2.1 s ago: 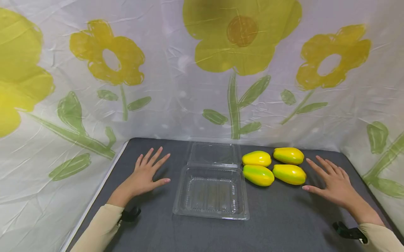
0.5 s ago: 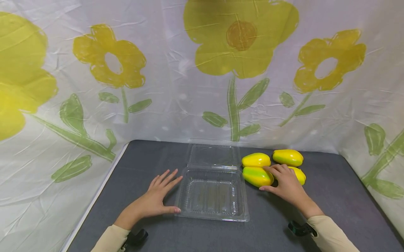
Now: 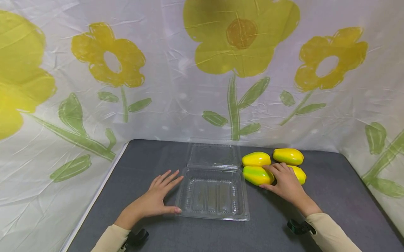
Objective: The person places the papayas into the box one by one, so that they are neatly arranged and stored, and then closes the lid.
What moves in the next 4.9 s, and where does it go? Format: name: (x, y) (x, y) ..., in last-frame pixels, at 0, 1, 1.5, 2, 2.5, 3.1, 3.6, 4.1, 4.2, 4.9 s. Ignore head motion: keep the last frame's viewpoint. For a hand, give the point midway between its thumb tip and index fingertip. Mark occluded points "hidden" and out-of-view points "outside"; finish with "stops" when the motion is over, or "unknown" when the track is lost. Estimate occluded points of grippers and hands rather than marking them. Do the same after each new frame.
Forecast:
yellow-green papaya: (258, 176) (260, 171) (254, 167) (239, 169) (227, 171) (220, 172) (214, 174) (208, 177) (206, 177) (201, 179)
right hand: (257, 177) (261, 172) (255, 169) (239, 170) (228, 171) (220, 172) (215, 173) (208, 176) (207, 176) (202, 178)

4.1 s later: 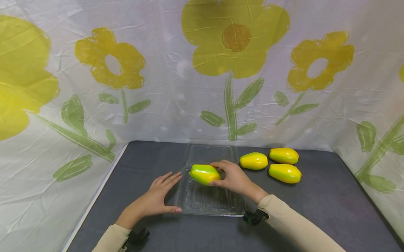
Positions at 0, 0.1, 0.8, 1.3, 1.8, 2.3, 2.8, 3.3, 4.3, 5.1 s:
yellow-green papaya: (206, 175) (205, 176) (200, 177) (199, 178) (199, 179) (199, 180) (199, 179) (199, 179) (202, 184) (202, 184)
right hand: (206, 174) (205, 175) (200, 177) (199, 178) (199, 179) (200, 179) (200, 179) (202, 177) (240, 157) (252, 156)

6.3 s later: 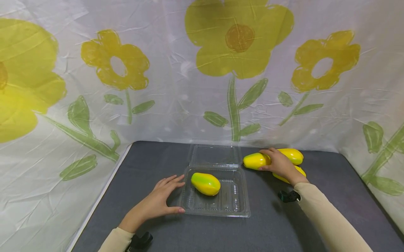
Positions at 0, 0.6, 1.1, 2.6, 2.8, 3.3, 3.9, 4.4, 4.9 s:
yellow papaya: (258, 161) (259, 163) (262, 164) (242, 170) (237, 171) (226, 176) (227, 182) stops
right hand: (254, 160) (256, 161) (259, 162) (241, 170) (236, 171) (226, 175) (226, 182) stops

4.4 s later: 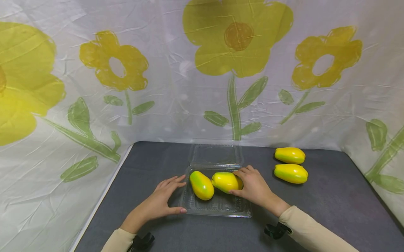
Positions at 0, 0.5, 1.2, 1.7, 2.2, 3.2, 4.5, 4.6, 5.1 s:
right hand: (227, 182) (227, 180) (226, 180) (227, 181) (233, 176) (270, 164) (286, 172) stops

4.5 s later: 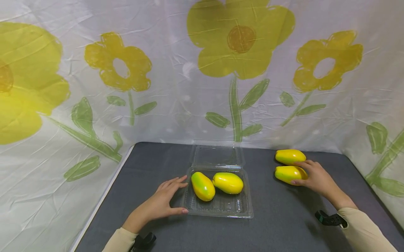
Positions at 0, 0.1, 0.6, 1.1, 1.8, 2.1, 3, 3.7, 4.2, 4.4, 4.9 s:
yellow papaya: (291, 175) (291, 175) (291, 175) (291, 175) (283, 173) (274, 173) (249, 182) (237, 189) (232, 195) (231, 196) (230, 198)
right hand: (287, 173) (286, 174) (288, 174) (288, 174) (281, 171) (273, 171) (248, 180) (236, 188) (232, 193) (230, 194) (230, 196)

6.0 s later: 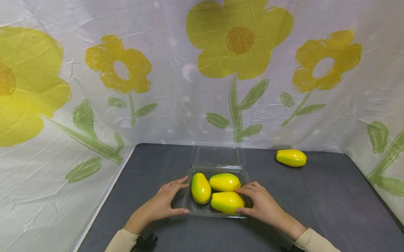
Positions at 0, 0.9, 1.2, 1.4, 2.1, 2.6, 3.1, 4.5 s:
right hand: (231, 200) (232, 197) (231, 192) (229, 187) (220, 179) (218, 180) (220, 180) (225, 179)

